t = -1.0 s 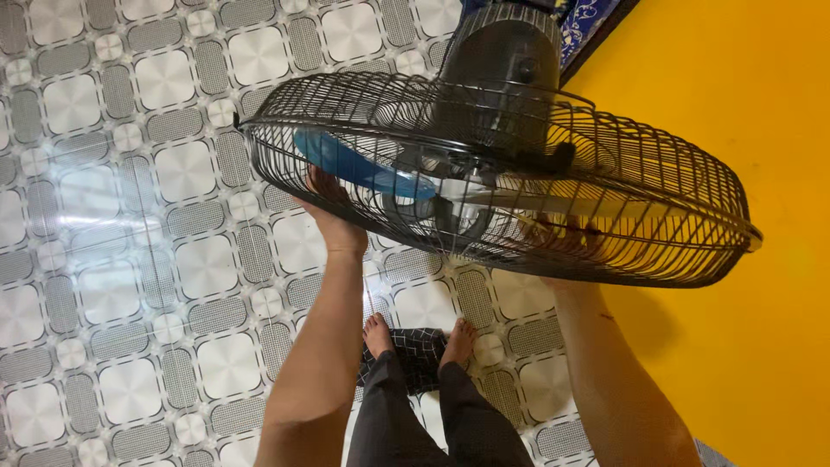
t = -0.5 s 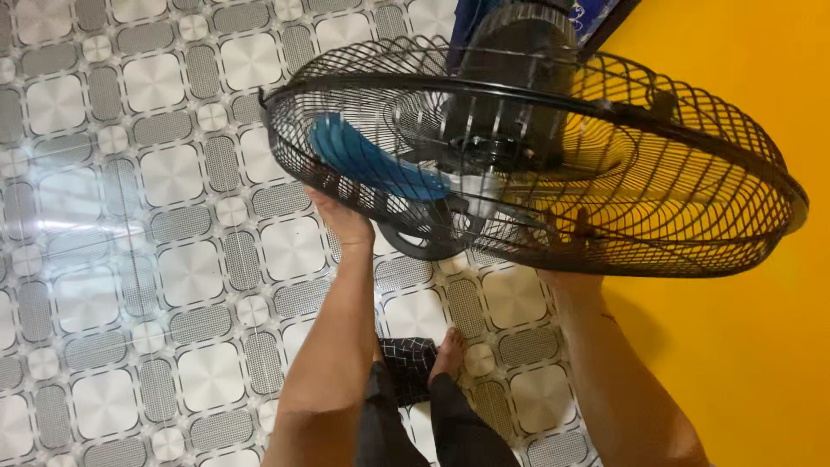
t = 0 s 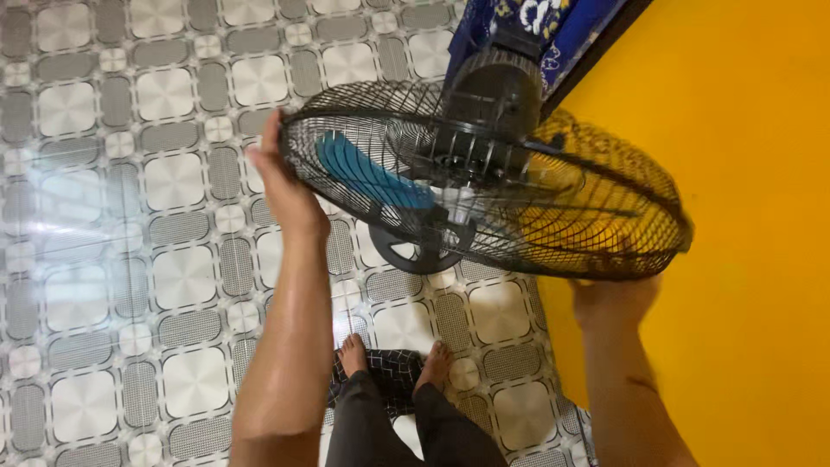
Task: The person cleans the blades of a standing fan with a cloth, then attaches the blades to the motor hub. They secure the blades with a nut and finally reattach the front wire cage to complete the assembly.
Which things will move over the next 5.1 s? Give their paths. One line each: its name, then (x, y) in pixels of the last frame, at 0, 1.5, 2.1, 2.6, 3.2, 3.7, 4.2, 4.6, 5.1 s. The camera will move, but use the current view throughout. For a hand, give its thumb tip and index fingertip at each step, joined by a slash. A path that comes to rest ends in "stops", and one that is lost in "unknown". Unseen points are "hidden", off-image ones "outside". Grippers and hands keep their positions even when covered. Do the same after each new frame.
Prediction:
black wire fan cage: (480, 195) (517, 209) (539, 224) (548, 218) (564, 222) (571, 211) (575, 209) (554, 204) (543, 196)
left hand: (261, 154)/(282, 120) (329, 162)/(370, 170) (498, 245)/(484, 123) (522, 209)/(514, 108) (507, 214)/(506, 110) (506, 210)/(497, 106) (520, 216)/(499, 110) (484, 203)/(437, 88) (365, 149)/(357, 137)
right hand: (639, 240)/(608, 214) (726, 218)/(682, 184) (642, 160)/(654, 134) (618, 150)/(618, 127) (809, 138)/(772, 128) (745, 217)/(681, 194) (741, 215)/(682, 193) (730, 223)/(680, 211) (733, 226)/(677, 204)

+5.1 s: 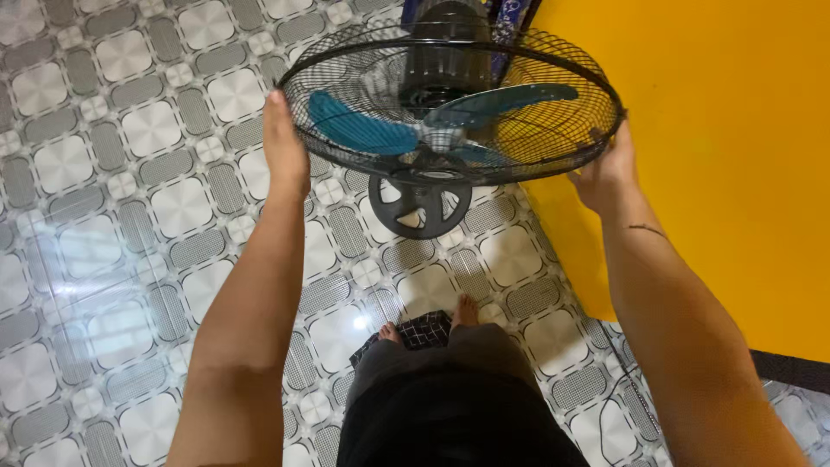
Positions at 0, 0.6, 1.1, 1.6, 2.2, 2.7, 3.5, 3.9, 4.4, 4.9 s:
black wire fan cage: (450, 114) (443, 126) (430, 131) (425, 126) (437, 116) (435, 110) (458, 115) (497, 100) stops
left hand: (273, 96)/(272, 91) (281, 98)/(302, 96) (284, 113)/(313, 108) (285, 114)/(315, 105) (304, 156)/(325, 149) (305, 158)/(323, 153) (293, 99)/(289, 77) (383, 197)/(325, 148) (400, 303)/(358, 256) (389, 277)/(346, 225)
right hand: (626, 112)/(582, 105) (655, 99)/(597, 93) (645, 100)/(591, 101) (654, 99)/(600, 98) (658, 104)/(606, 93) (647, 105)/(593, 92) (649, 129)/(621, 122) (554, 159)/(585, 145) (515, 268)/(546, 224) (504, 250)/(530, 202)

